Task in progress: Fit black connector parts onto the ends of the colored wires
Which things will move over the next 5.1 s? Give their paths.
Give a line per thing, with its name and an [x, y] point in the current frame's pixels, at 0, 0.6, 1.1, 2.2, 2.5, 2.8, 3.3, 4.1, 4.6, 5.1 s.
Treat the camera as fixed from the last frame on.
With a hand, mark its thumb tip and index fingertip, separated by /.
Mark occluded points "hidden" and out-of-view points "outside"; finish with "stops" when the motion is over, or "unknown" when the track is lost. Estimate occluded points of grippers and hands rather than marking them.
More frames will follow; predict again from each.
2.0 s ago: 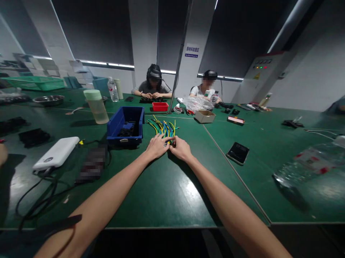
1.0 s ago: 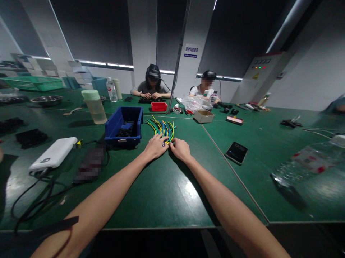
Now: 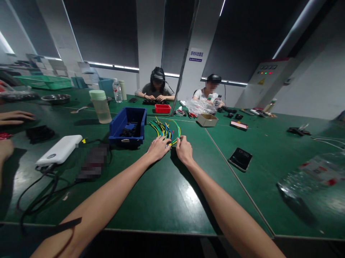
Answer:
yellow-green wire: [179, 131] [192, 129] [191, 131] [198, 130] [200, 130] [200, 130] [199, 132] [202, 139] [202, 139] [202, 142]
black connector sleeve: hidden hidden hidden hidden [137, 124] [137, 117] [162, 141] [166, 151] stops
left hand: [171, 145]/[171, 141] [165, 143]/[169, 139] [167, 143]/[169, 140] [136, 130]/[139, 128] [138, 127]/[137, 125] [140, 120]/[136, 117] [164, 141]/[161, 140] [165, 151]/[166, 153] [163, 152]/[164, 152] [164, 150]/[165, 150]
right hand: [178, 139]/[180, 138] [181, 141]/[182, 143] [181, 143]/[181, 146] [188, 140]/[188, 143] [188, 140]/[189, 143] [189, 139]/[189, 142] [188, 140]/[189, 142] [185, 145]/[187, 149] stops

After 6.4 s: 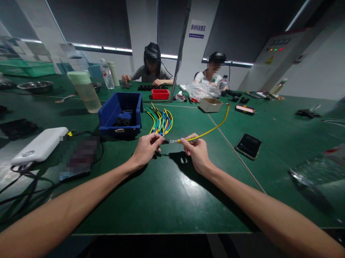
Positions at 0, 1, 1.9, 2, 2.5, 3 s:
black connector sleeve: [165, 142] [169, 145] [171, 146] [171, 146] [171, 143] [174, 143]
left hand: [165, 139]/[165, 143] [169, 142]/[168, 144] [171, 152]/[174, 144] [171, 152]/[174, 143] [172, 148]/[174, 142] [173, 147]/[176, 141]

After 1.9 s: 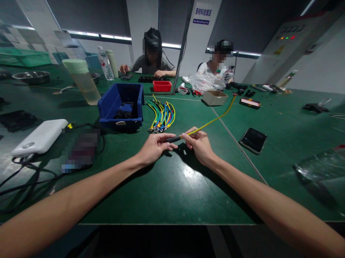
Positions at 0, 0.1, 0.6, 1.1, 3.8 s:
yellow-green wire: [215, 120] [214, 120] [218, 123] [219, 123] [222, 122]
black connector sleeve: [174, 139] [174, 140] [174, 136] [177, 136] [180, 134]
left hand: [174, 145]/[177, 137] [174, 145]/[177, 136] [175, 141]/[177, 135] [176, 140]/[179, 134] [189, 153]/[192, 152]

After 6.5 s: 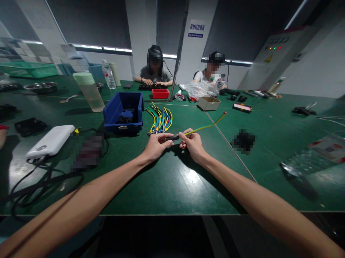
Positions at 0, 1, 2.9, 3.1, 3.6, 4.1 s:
yellow-green wire: [208, 127] [207, 125] hidden [197, 111] [196, 115] [199, 118]
black connector sleeve: [174, 137] [174, 138] hidden [182, 135] [190, 134] hidden
left hand: [175, 143]/[174, 136] [172, 141]/[174, 136] [173, 134]/[173, 131] [173, 130]/[174, 123] [170, 128]/[171, 123] [166, 128]/[169, 123]

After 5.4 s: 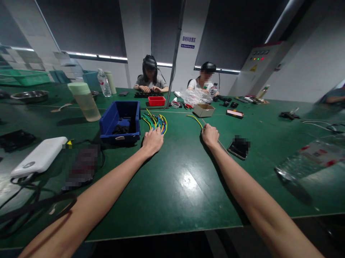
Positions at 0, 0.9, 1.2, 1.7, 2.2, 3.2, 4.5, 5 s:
blue wire: hidden [163, 122] [165, 120] [184, 125] [187, 126] [190, 127] stops
black connector sleeve: hidden hidden hidden hidden hidden hidden [149, 136] [153, 143]
left hand: [163, 135]/[161, 134] [165, 132]/[162, 133] [163, 129]/[160, 132] [175, 141]/[172, 143] [177, 144]/[171, 144] [125, 128]/[127, 125] [150, 138]/[155, 134] [153, 146]/[158, 142]
right hand: [204, 129]/[205, 129] [202, 126]/[204, 127] [190, 132]/[192, 135] [177, 135]/[177, 143] [181, 135]/[181, 139] stops

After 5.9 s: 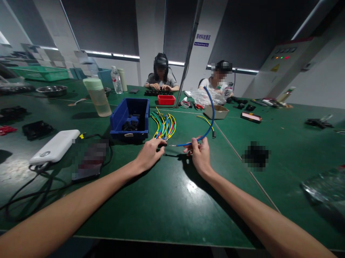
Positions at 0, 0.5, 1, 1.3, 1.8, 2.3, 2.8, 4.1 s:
blue wire: [209, 129] [216, 131] [217, 129] [219, 129] stops

